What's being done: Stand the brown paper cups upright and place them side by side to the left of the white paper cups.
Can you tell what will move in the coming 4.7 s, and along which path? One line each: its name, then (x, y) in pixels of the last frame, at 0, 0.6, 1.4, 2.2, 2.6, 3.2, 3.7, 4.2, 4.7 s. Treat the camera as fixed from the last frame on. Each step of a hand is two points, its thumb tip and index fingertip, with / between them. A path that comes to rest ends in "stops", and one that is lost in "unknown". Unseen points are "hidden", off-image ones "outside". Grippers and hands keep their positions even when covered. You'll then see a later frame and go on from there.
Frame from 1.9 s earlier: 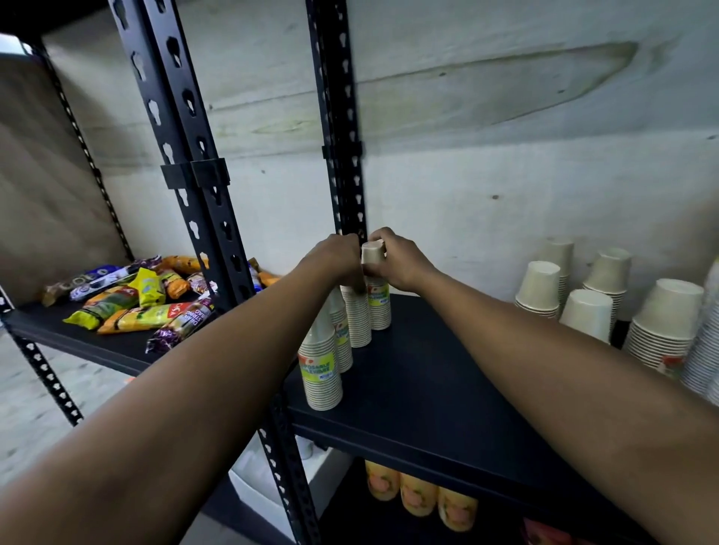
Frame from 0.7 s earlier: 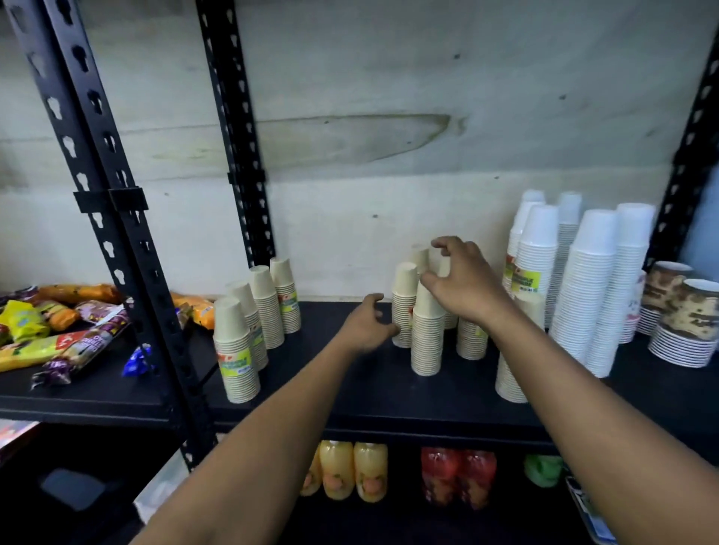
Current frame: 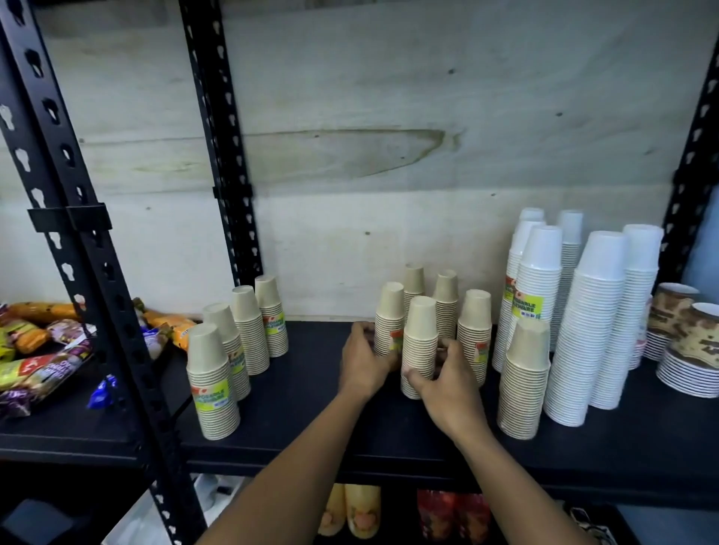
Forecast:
brown paper cup stack: (249, 330) (249, 330) (249, 330) (249, 330) (249, 330) (249, 330) (249, 330) (250, 333) (284, 298)
brown paper cup stack: (271, 316) (271, 316) (271, 316) (271, 316) (271, 316) (271, 316) (271, 316) (270, 317) (324, 296)
brown paper cup stack: (389, 324) (345, 316) (341, 314) (335, 308) (335, 308) (327, 302) stops
brown paper cup stack: (419, 347) (376, 320) (377, 313) (373, 306) (374, 305) (371, 272) stops
left hand: (406, 352)/(378, 332) (359, 341)/(337, 316) (355, 343)/(336, 316) (351, 333)/(337, 312) (350, 335)/(337, 312) (332, 301)/(315, 289) (253, 282)/(234, 281) (260, 307)/(240, 302) (298, 275)/(277, 252)
right hand: (404, 370)/(433, 341) (359, 338)/(391, 323) (365, 345)/(388, 326) (363, 334)/(384, 323) (363, 336)/(384, 322) (343, 307)/(355, 308) (277, 294)/(285, 274) (269, 299)/(262, 276) (325, 275)/(337, 250)

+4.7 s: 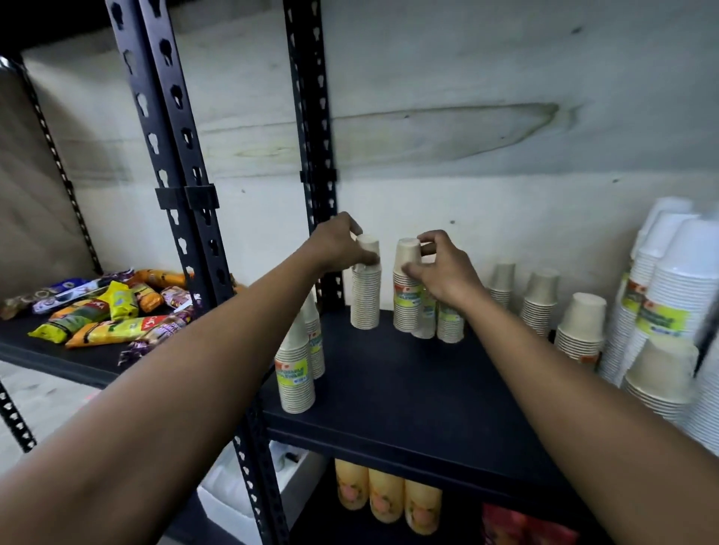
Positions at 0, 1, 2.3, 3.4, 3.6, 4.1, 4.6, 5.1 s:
brown paper cup stack: (365, 284) (422, 312) (421, 310) (421, 309) (423, 273) stops
brown paper cup stack: (407, 285) (452, 314) (452, 314) (451, 313) (454, 274) stops
left hand: (380, 261)/(360, 237) (446, 325)/(410, 301) (428, 342)/(409, 325) (432, 346)/(400, 324) (427, 340)/(395, 317) (340, 377)/(340, 374) (307, 398)/(264, 369) (312, 389)/(285, 365)
right hand: (407, 264)/(420, 239) (442, 339)/(469, 319) (446, 344)/(464, 329) (441, 346)/(472, 332) (445, 346)/(469, 338) (378, 350)/(386, 354) (315, 350)/(324, 323) (318, 357)/(326, 328)

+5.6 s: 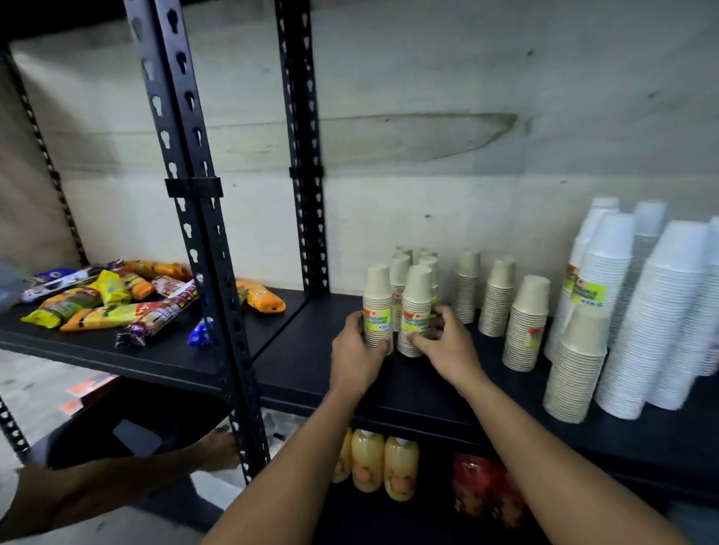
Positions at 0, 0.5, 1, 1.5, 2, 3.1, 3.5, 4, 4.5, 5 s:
brown paper cup stack: (377, 310) (394, 306) (393, 305) (393, 306) (394, 306) (398, 270) stops
brown paper cup stack: (416, 311) (421, 308) (420, 309) (419, 309) (421, 309) (426, 272) stops
brown paper cup stack: (526, 324) (526, 324) (526, 324) (526, 324) (526, 324) (526, 324) (528, 324) (525, 323) (422, 317) (384, 314)
brown paper cup stack: (576, 364) (576, 364) (576, 364) (576, 364) (576, 364) (576, 364) (576, 364) (575, 365) (482, 334) (426, 323)
left hand: (390, 341)/(368, 312) (402, 338)/(383, 308) (399, 338)/(385, 314) (398, 336)/(383, 312) (399, 339)/(383, 313) (515, 366)/(497, 351) (544, 355)/(506, 322) (536, 352)/(508, 328) (431, 345)/(408, 323) (392, 337)/(370, 315)
right hand: (407, 336)/(425, 310) (412, 334)/(435, 316) (414, 342)/(433, 323) (413, 341)/(432, 323) (414, 341)/(432, 325) (573, 371)/(575, 372) (578, 396)/(596, 369) (570, 399)/(591, 365) (474, 367)/(497, 340) (420, 352)/(440, 327)

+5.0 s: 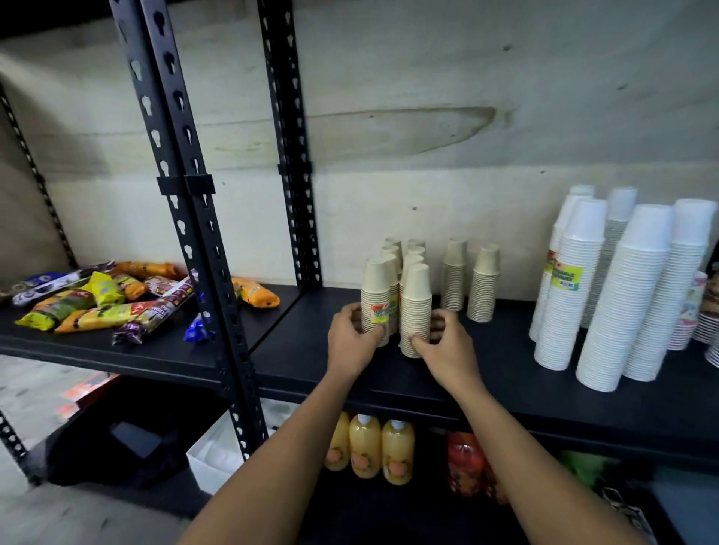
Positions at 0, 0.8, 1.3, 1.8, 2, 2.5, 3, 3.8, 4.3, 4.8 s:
brown paper cup stack: (454, 275) (454, 275) (454, 275) (454, 275) (454, 275) (454, 275) (454, 275) (454, 275) (455, 277) (472, 246)
brown paper cup stack: (484, 284) (484, 284) (484, 284) (484, 284) (484, 284) (484, 284) (484, 284) (484, 284) (485, 285) (503, 269)
brown paper cup stack: (375, 303) (381, 307) (380, 307) (381, 307) (381, 307) (381, 308) (395, 317) stops
left hand: (384, 325)/(362, 305) (388, 339)/(368, 310) (385, 339)/(369, 311) (384, 339)/(371, 311) (384, 339)/(370, 310) (388, 340)/(362, 309) (426, 353)/(423, 343) (469, 239)/(460, 219) (468, 255)/(462, 236) (481, 213)/(469, 193)
right hand: (410, 338)/(429, 314) (394, 341)/(428, 319) (400, 348)/(422, 321) (397, 345)/(422, 321) (399, 344)/(421, 322) (394, 349)/(422, 321) (467, 326)/(475, 315) (472, 248)/(490, 229) (483, 257)/(487, 241) (496, 237)/(514, 214)

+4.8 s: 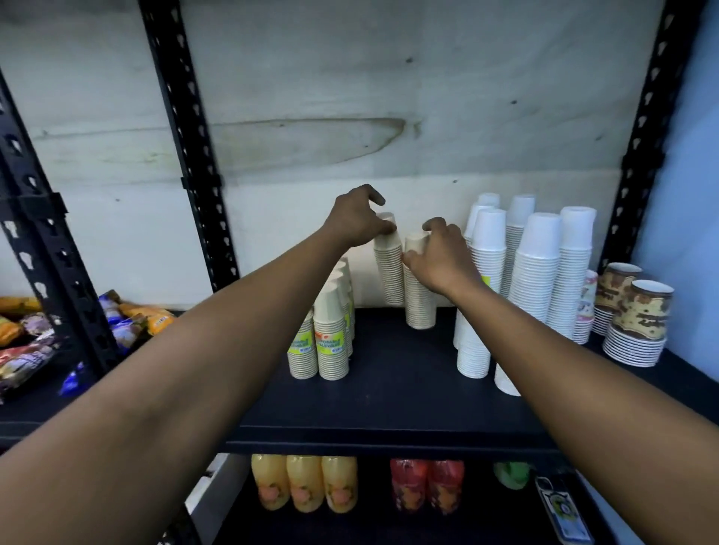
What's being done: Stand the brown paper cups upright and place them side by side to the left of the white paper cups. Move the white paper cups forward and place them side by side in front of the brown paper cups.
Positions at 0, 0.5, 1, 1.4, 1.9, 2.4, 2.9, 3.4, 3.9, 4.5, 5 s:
brown paper cup stack: (389, 260) (339, 313) (290, 356) (290, 359) (295, 354) stops
brown paper cup stack: (419, 282) (388, 322) (323, 360) (327, 360) (332, 353) (330, 354) (329, 350) stops
left hand: (393, 226)/(381, 206) (345, 267)/(328, 242) (295, 318)/(281, 299) (298, 329)/(265, 302) (305, 392)/(285, 359) (289, 396)/(280, 360) (294, 393)/(281, 361) (294, 389)/(283, 365) (295, 391)/(280, 365) (394, 420)/(389, 413) (483, 374)/(464, 352)
right hand: (409, 250)/(426, 225) (378, 286)/(393, 260) (314, 330)/(326, 299) (318, 345)/(343, 307) (328, 390)/(348, 354) (327, 396)/(347, 351) (323, 396)/(345, 358) (325, 392)/(345, 365) (323, 390)/(345, 363) (399, 408)/(403, 400) (543, 387)/(553, 370)

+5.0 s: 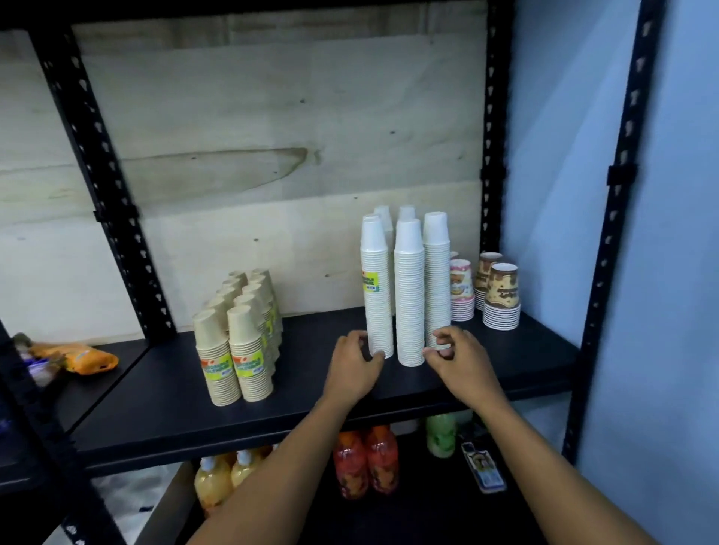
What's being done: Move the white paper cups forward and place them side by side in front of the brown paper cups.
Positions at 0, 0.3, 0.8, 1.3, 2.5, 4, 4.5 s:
tall white paper cup stack: (376, 287) (378, 286) (369, 290) (318, 294) (315, 286) stops
tall white paper cup stack: (409, 292) (410, 291) (406, 293) (355, 296) (325, 279) (317, 253) (317, 253)
left hand: (383, 351)/(369, 337) (389, 341)/(373, 319) (380, 343)/(366, 316) (333, 341)/(313, 323) (323, 339)/(309, 319) (322, 341)/(296, 330) (374, 271)/(361, 261)
right hand: (425, 353)/(433, 339) (411, 343)/(424, 326) (407, 353)/(421, 331) (358, 355)/(373, 331) (337, 338)/(355, 323) (351, 341)/(362, 334) (407, 285)/(412, 283)

